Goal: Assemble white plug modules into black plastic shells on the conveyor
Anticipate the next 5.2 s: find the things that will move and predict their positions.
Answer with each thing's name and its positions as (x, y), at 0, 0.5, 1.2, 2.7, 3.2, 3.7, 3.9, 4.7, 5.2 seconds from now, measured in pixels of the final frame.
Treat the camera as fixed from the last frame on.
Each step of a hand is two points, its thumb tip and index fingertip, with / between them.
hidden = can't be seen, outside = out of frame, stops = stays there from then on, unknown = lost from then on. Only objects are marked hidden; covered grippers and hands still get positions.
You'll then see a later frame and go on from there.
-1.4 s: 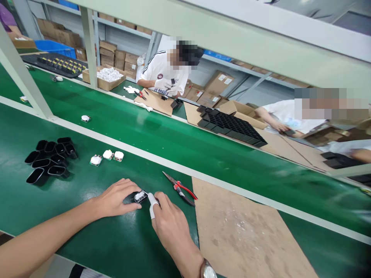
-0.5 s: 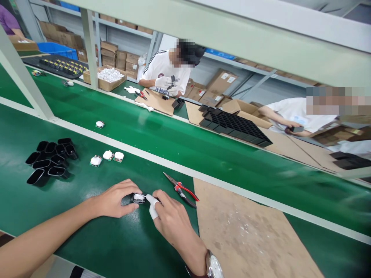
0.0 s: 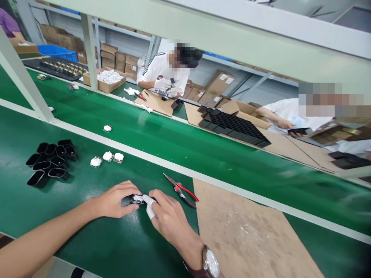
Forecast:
black shell with white plug module fitted: (136, 200) (136, 201) (140, 201) (258, 177) stops
metal tweezers: (148, 198) (148, 200) (158, 192) (170, 190) (158, 200) (168, 191) (168, 192) (170, 190) (170, 189)
white plug module: (107, 128) (107, 128) (107, 128) (153, 154) (138, 175) (132, 174) stops
white plug module: (51, 109) (51, 109) (51, 109) (51, 109) (51, 109) (109, 131) (114, 132) (126, 176) (120, 172)
left hand: (136, 206)/(143, 197) (137, 206)/(144, 199) (135, 207)/(139, 203) (151, 156)/(153, 153) (147, 190)/(153, 190) (117, 132)/(114, 136) (118, 131)/(115, 131) (122, 178)/(122, 176) (120, 178)/(126, 166)
right hand: (154, 204)/(151, 210) (155, 205)/(150, 212) (164, 195)/(157, 189) (175, 200)/(167, 193) (168, 210)/(157, 204) (178, 202)/(167, 197) (176, 200)/(166, 194) stops

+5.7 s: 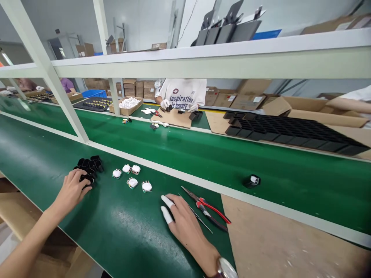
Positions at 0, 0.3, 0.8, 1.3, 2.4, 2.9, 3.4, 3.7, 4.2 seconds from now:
white plug module: (147, 186) (146, 186) (157, 205) (163, 201) (159, 206) (162, 205) (166, 204) (158, 205) (156, 201)
black plastic shell: (87, 181) (110, 194) (137, 194) (150, 186) (154, 196) (160, 197) (166, 199) (157, 200) (154, 196)
left hand: (92, 185)/(89, 184) (123, 196)/(123, 197) (152, 217)/(150, 191) (142, 205)/(155, 193) (151, 212)/(156, 191) (153, 214)/(157, 192) (154, 216)/(158, 194) (152, 219)/(158, 197) (150, 215)/(157, 215)
right hand: (168, 206)/(162, 196) (145, 191)/(147, 188) (162, 211)/(160, 194) (168, 208)/(164, 196) (165, 216)/(158, 205) (166, 216)/(159, 207) (164, 217)/(159, 206) (157, 220)/(156, 214) (160, 219)/(154, 209)

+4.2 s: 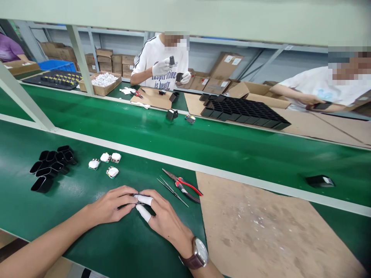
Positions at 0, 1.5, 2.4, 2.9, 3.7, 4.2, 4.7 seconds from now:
white plug module: (137, 198) (217, 168) stops
white plug module: (112, 172) (112, 172) (135, 189) (138, 188) (144, 190) (137, 195) (139, 196)
black plastic shell: (134, 199) (215, 170) stops
black plastic shell: hidden hidden (116, 186) (125, 187) (126, 190) (128, 193) (130, 195)
left hand: (132, 204)/(139, 203) (81, 151)/(78, 145) (115, 196)/(116, 195) (127, 198)/(128, 172) (128, 200)/(131, 182) (131, 201)/(136, 184) (134, 202)/(139, 185)
right hand: (143, 206)/(137, 197) (146, 197)/(140, 192) (143, 197)/(133, 189) (144, 193)/(140, 183) (150, 195)/(146, 184) (146, 202)/(139, 196) (146, 203)/(140, 200)

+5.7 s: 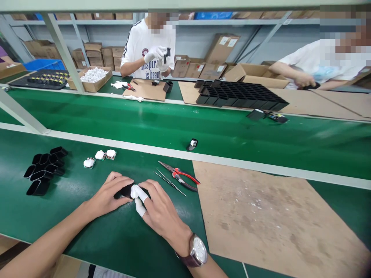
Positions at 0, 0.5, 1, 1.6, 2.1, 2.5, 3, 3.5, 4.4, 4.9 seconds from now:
metal tweezers: (170, 181) (170, 181) (170, 181) (170, 181) (170, 181) (162, 180) (150, 189) (145, 190) (155, 185) (146, 186)
white plug module: (135, 192) (129, 192) (127, 188) (123, 192) (124, 191) (127, 191) (126, 191) stops
left hand: (131, 198)/(134, 181) (130, 200)/(135, 185) (127, 197)/(132, 183) (126, 197)/(126, 179) (127, 198)/(126, 183) (127, 198)/(127, 183) (126, 197)/(128, 190) (127, 197)/(128, 190) (127, 198)/(130, 190) (125, 197)/(127, 196)
right hand: (141, 198)/(137, 196) (135, 201)/(132, 198) (160, 183)/(156, 173) (129, 198)/(122, 189) (134, 198)/(123, 190) (156, 186)/(152, 178) (149, 196)/(144, 196) (142, 194)/(136, 194) (154, 188)/(147, 185) (132, 198)/(125, 191)

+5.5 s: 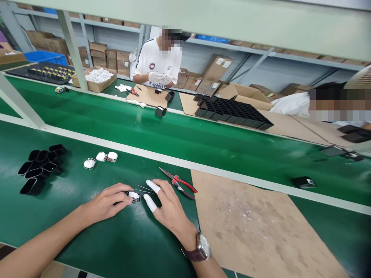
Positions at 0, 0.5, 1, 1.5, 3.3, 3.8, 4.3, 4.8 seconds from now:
metal tweezers: (148, 190) (157, 184) (155, 183) (152, 185) (173, 186) stops
white plug module: (134, 196) (140, 186) (107, 132) (172, 149) stops
black plastic shell: (133, 198) (137, 189) (106, 135) (171, 151) stops
black plastic shell: (32, 186) (32, 186) (32, 186) (32, 186) (73, 203) (124, 184) (130, 184) (130, 187)
white plug module: (112, 157) (112, 157) (112, 157) (112, 157) (112, 157) (144, 191) (148, 195) (144, 190)
left hand: (128, 202)/(132, 204) (127, 178)/(122, 176) (105, 128)/(102, 129) (16, 135)/(43, 141) (63, 215)/(58, 214) (129, 192)/(131, 182) (133, 198)/(135, 173) (133, 195)/(136, 173)
right hand: (149, 196)/(146, 183) (162, 188)/(155, 182) (165, 191)/(156, 186) (155, 190)/(149, 181) (133, 186)/(133, 171) (141, 201)/(142, 178) (151, 200)/(146, 183) (152, 195)/(146, 182)

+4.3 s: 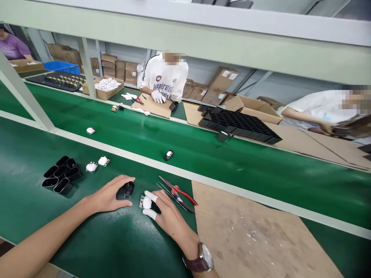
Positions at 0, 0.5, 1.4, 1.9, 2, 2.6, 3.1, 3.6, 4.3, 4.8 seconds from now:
black plastic shell: (128, 190) (123, 195) (127, 198) (133, 200) (133, 200) (135, 201) (139, 207) (145, 145) (172, 154) (172, 154)
white plug module: (146, 202) (138, 198) (135, 199) (140, 200) (139, 200) (137, 200) (141, 204) (141, 143) (172, 152) (172, 152)
white plug module: (90, 130) (90, 130) (90, 130) (90, 130) (90, 130) (90, 130) (90, 130) (90, 130) (156, 159) (121, 175)
white plug module: outside outside outside outside outside outside outside outside outside (100, 133)
left hand: (130, 205)/(135, 179) (130, 201)/(135, 180) (133, 203)/(139, 185) (134, 206)/(141, 188) (134, 207)/(141, 188) (133, 206)/(136, 204) (134, 206)/(135, 206) (124, 139)/(123, 142) (151, 161)/(159, 156) (108, 137)/(108, 132)
right hand: (148, 208)/(144, 190) (149, 203)/(143, 189) (144, 206)/(139, 200) (144, 207)/(139, 203) (144, 208)/(139, 202) (142, 207)/(136, 199) (148, 200)/(144, 188) (143, 206)/(138, 199) (145, 205)/(139, 202) (145, 203)/(138, 200)

